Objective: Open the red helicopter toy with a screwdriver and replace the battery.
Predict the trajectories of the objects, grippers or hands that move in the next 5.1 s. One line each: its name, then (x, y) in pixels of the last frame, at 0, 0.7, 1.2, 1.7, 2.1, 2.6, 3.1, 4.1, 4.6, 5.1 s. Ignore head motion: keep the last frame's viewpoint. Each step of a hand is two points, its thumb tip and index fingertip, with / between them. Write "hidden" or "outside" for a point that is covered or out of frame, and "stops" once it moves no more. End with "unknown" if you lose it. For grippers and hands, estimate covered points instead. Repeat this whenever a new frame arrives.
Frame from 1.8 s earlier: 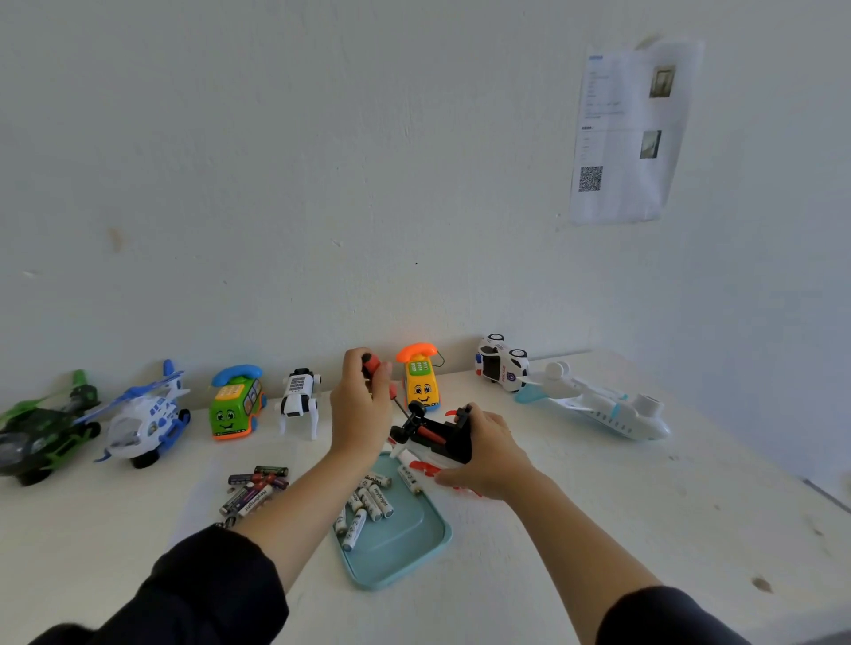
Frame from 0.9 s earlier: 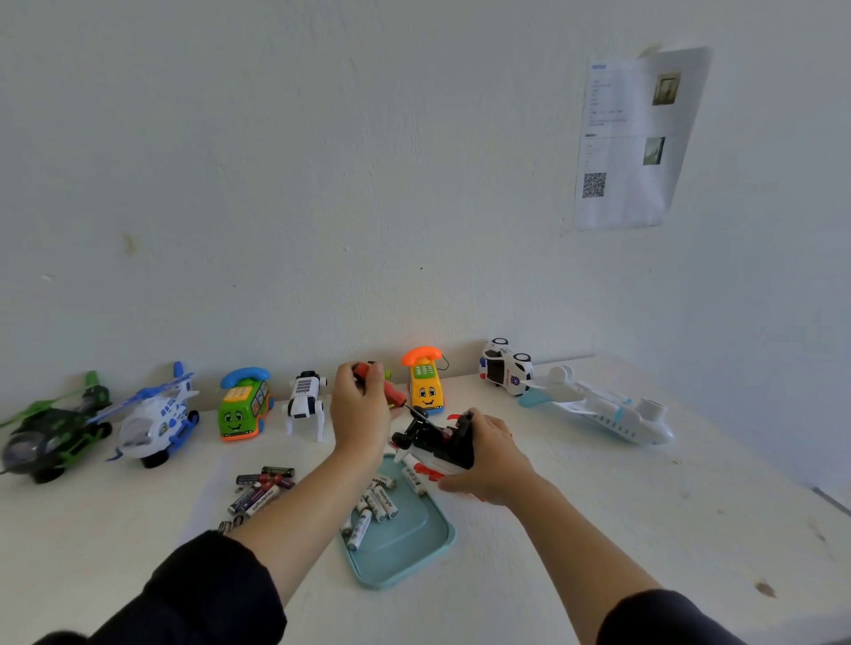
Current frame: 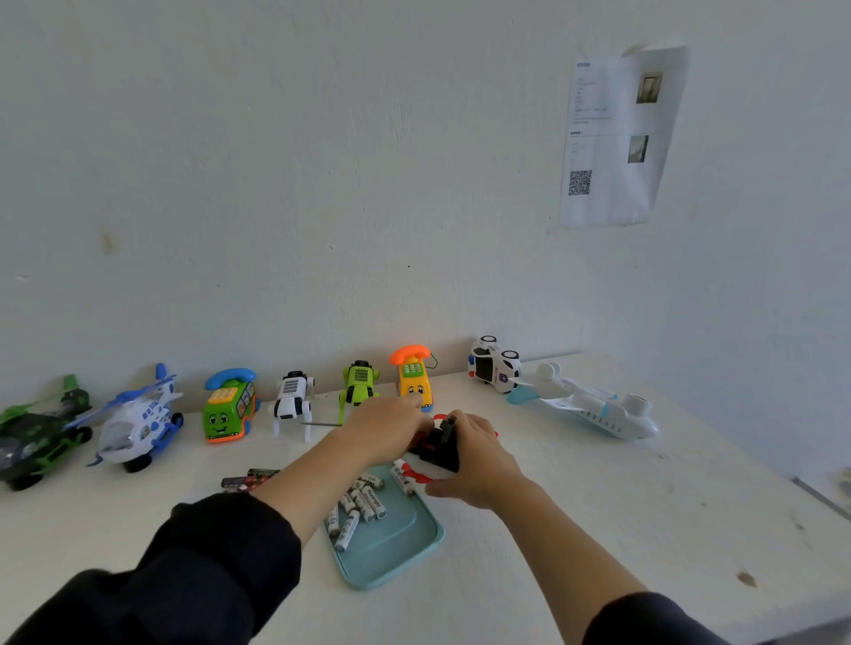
red and white toy helicopter: (436, 447) (433, 447) (435, 451) (433, 446) (432, 443) (445, 461) (450, 458) (457, 452) (463, 454) (466, 454)
red-handled screwdriver: (332, 424) (305, 461) (334, 424) (294, 455) (239, 484) (185, 512) (254, 553) (307, 498) stops
left hand: (414, 426)/(421, 433) (409, 432)/(408, 434) (407, 426)/(410, 429) (401, 421)/(406, 424) (266, 446)/(270, 436) (247, 485)/(262, 479) (285, 496)/(284, 494) (431, 417)/(425, 414) (449, 425)/(440, 423) (444, 436)/(437, 442)
right hand: (423, 485)/(441, 434) (422, 484)/(439, 430) (420, 488)/(436, 431) (424, 484)/(440, 432) (425, 476)/(449, 425) (428, 498)/(469, 444) (436, 497)/(472, 444) (433, 497)/(476, 434) stops

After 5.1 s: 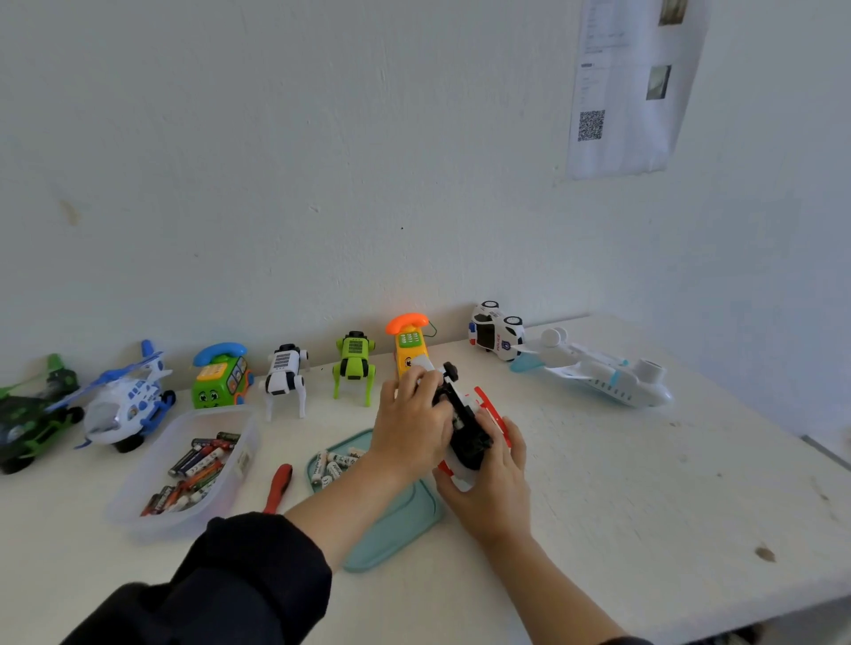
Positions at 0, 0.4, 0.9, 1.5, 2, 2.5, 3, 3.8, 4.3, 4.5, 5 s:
white AA battery: hidden hidden hidden hidden hidden hidden hidden (387, 403) (410, 404) (419, 405) (440, 406)
left hand: (441, 410)/(434, 416) (446, 409)/(451, 410) (369, 479)/(384, 469) (370, 485)/(389, 485) (448, 391)/(438, 395) (439, 390)/(424, 392) (445, 414)/(436, 402) (401, 398)/(407, 394) (451, 413)/(457, 410) (448, 413)/(452, 411) (467, 417)/(413, 334)

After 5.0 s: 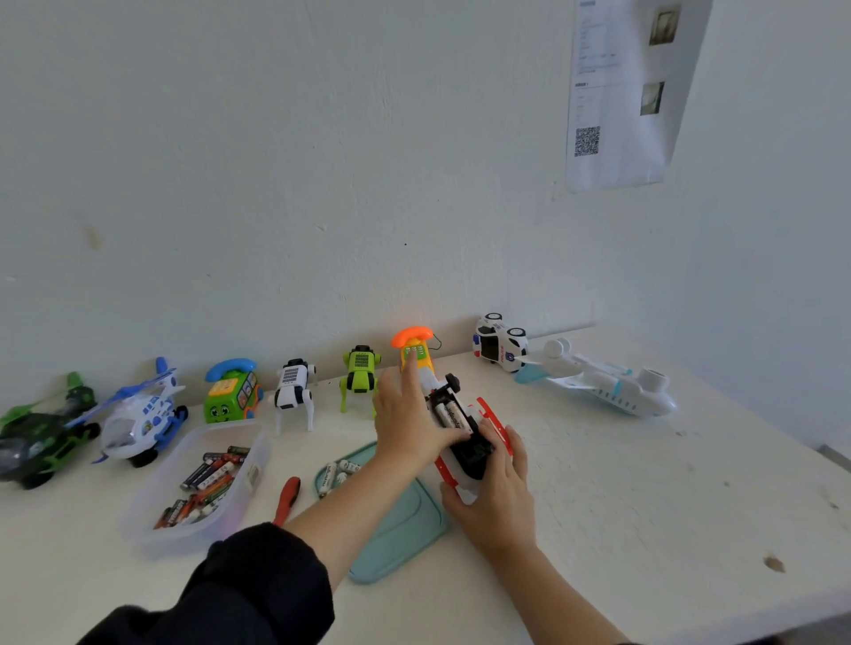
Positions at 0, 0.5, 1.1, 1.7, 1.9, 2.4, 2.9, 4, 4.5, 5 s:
red and white toy helicopter: (464, 436) (468, 435) (469, 433) (461, 437) (466, 435) (465, 405) (221, 376) (2, 533) (5, 522) (5, 522)
left hand: (471, 428)/(416, 348) (477, 430)/(438, 389) (453, 414)/(439, 402) (451, 408)/(433, 403) (454, 405)/(436, 396) (431, 405)/(402, 402) (225, 398)/(156, 369) (7, 551)/outside (156, 422)/(108, 382) (471, 471)/(453, 434)
right hand: (444, 482)/(481, 420) (449, 481)/(489, 419) (454, 480)/(490, 433) (447, 485)/(465, 429) (451, 488)/(469, 430) (478, 409)/(477, 415) (280, 420)/(283, 423) (249, 540)/(263, 490) (287, 464)/(290, 464) (592, 410)/(618, 354)

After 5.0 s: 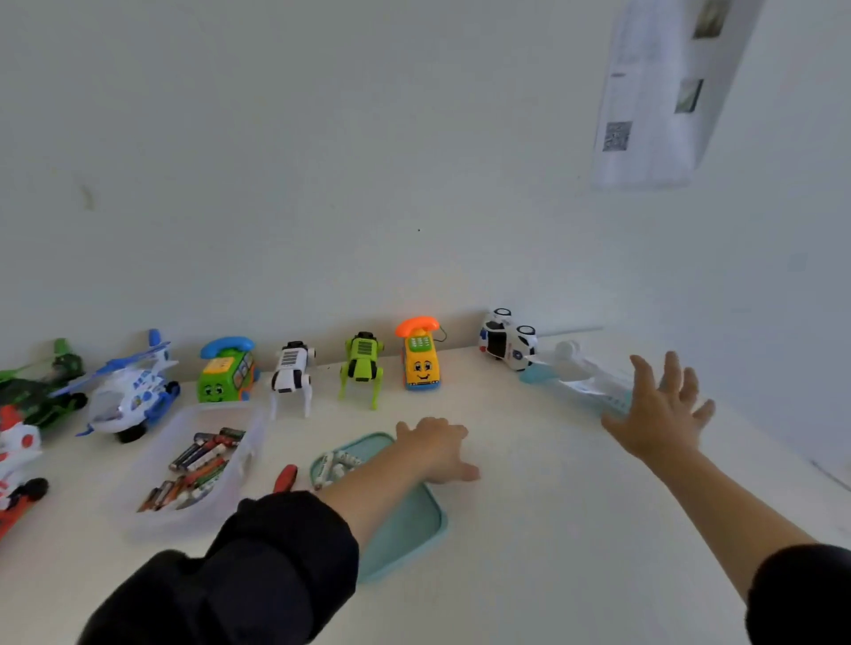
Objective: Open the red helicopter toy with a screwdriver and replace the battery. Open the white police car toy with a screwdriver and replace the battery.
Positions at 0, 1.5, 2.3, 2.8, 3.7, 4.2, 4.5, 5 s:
red-handled screwdriver: (285, 480) (285, 480) (285, 480) (285, 480) (285, 480) (285, 480) (285, 480) (328, 442)
white toy police car: (508, 339) (505, 322) (472, 443) (480, 446) (480, 451) (488, 443) (471, 456) (457, 456)
teal plastic tray: (395, 516) (395, 516) (395, 516) (395, 516) (387, 509) (350, 529) (366, 554) (366, 554)
black car battery cover: hidden hidden (465, 413) (471, 435) hidden hidden (479, 495) (463, 489)
left hand: (479, 471)/(460, 431) (483, 468)/(452, 392) (457, 432)/(445, 402) (455, 423)/(433, 437) (437, 551)/(419, 524) (353, 485)/(345, 484) (270, 476)/(271, 474) (267, 480)/(273, 463)
right hand: (607, 417)/(638, 361) (514, 315)/(527, 301) (472, 508)/(483, 459) (515, 495)/(515, 444) (461, 432)/(498, 445) (444, 487)/(500, 459) (443, 530)/(487, 483) (438, 549)/(476, 459)

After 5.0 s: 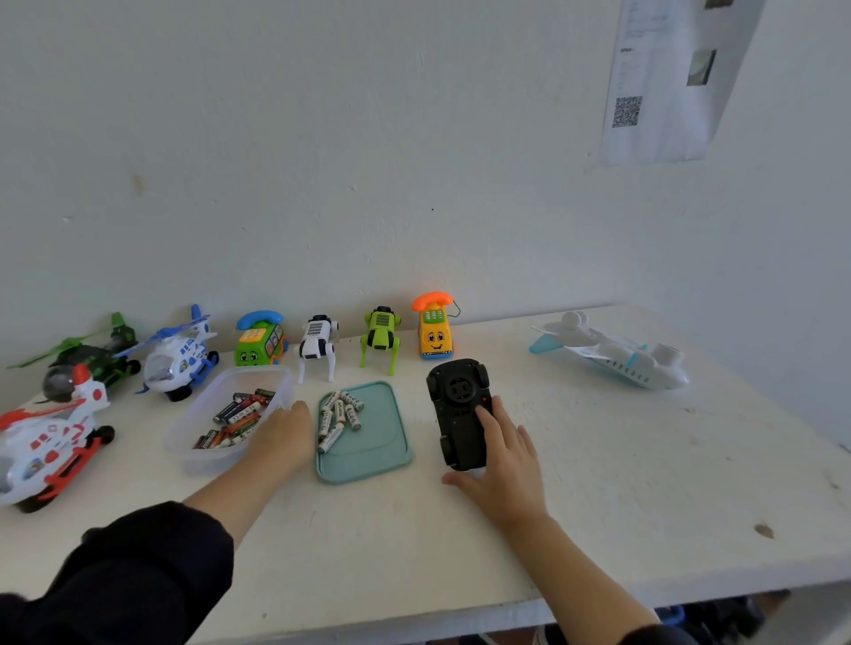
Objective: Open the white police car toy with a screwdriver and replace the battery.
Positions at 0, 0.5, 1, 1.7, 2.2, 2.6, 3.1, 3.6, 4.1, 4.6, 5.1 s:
red-handled screwdriver: (344, 403) (392, 348) (419, 372) (432, 344) (434, 365) (435, 340) (412, 333) (435, 377) (419, 425) (419, 367) (451, 367)
white toy police car: (461, 412) (455, 406) (454, 405) (454, 403) (459, 400) (455, 402) (454, 402) (460, 401) (468, 398) (475, 398) (476, 398)
black car battery cover: (465, 440) (454, 430) (452, 428) (453, 424) (457, 421) (453, 425) (452, 424) (436, 415) (421, 406) (432, 409) (432, 409)
white AA battery: hidden hidden hidden hidden hidden hidden hidden (449, 430) (467, 423) stops
white AA battery: hidden hidden hidden hidden hidden hidden hidden (461, 429) (478, 420) stops
left hand: (293, 431)/(297, 418) (399, 351)/(381, 317) (425, 373)/(414, 353) (431, 334)/(422, 314) (435, 366)/(431, 348) (436, 334)/(431, 313) (408, 321)/(403, 297) (451, 389)/(450, 381) (421, 426)/(423, 407) (416, 380)/(426, 371) (456, 363)/(452, 349)
right hand: (442, 491)/(477, 414) (430, 461)/(486, 386) (427, 460)/(478, 384) (433, 457)/(476, 391) (436, 448)/(472, 398) (442, 453)/(475, 395) (439, 460)/(465, 405) (438, 453)/(473, 397) (458, 444)/(493, 391) (464, 449)/(511, 382) (459, 454)/(495, 390)

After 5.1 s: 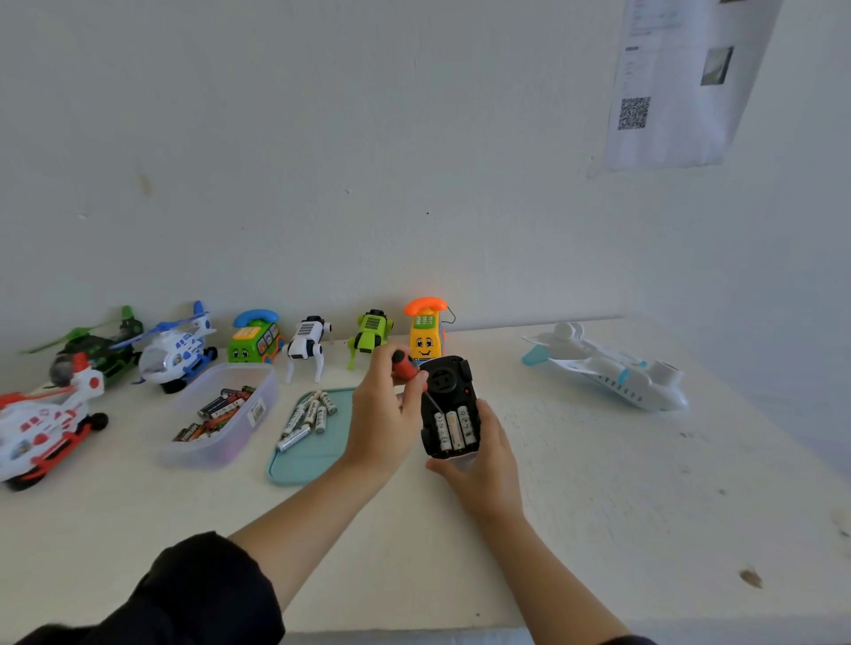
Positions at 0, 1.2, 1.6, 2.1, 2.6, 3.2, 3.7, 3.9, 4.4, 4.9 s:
red-handled screwdriver: (410, 374) (426, 430) (393, 414) (209, 400) (278, 395) (384, 387) (384, 380) (391, 371) (363, 369) (345, 444)
white toy police car: (448, 407) (443, 408) (429, 410) (413, 409) (409, 412) (415, 411) stops
white AA battery: (443, 431) (438, 433) (416, 429) hidden hidden hidden hidden hidden hidden hidden
white AA battery: (455, 430) (450, 432) (434, 431) (422, 429) (415, 437) stops
left hand: (419, 370)/(411, 355) (434, 427)/(432, 395) (412, 411)/(404, 403) (217, 412)/(212, 416) (278, 441)/(265, 437) (381, 366)/(375, 366) (381, 362)/(374, 360) (390, 355)/(381, 355) (338, 344)/(345, 350) (426, 420)/(424, 402)
right hand: (425, 465)/(469, 400) (420, 460)/(464, 402) (403, 464)/(450, 404) (397, 458)/(446, 396) (393, 459)/(414, 412) (403, 455)/(427, 415) (411, 460)/(432, 412) (410, 459)/(430, 415) (412, 459)/(437, 408) (408, 459)/(429, 411)

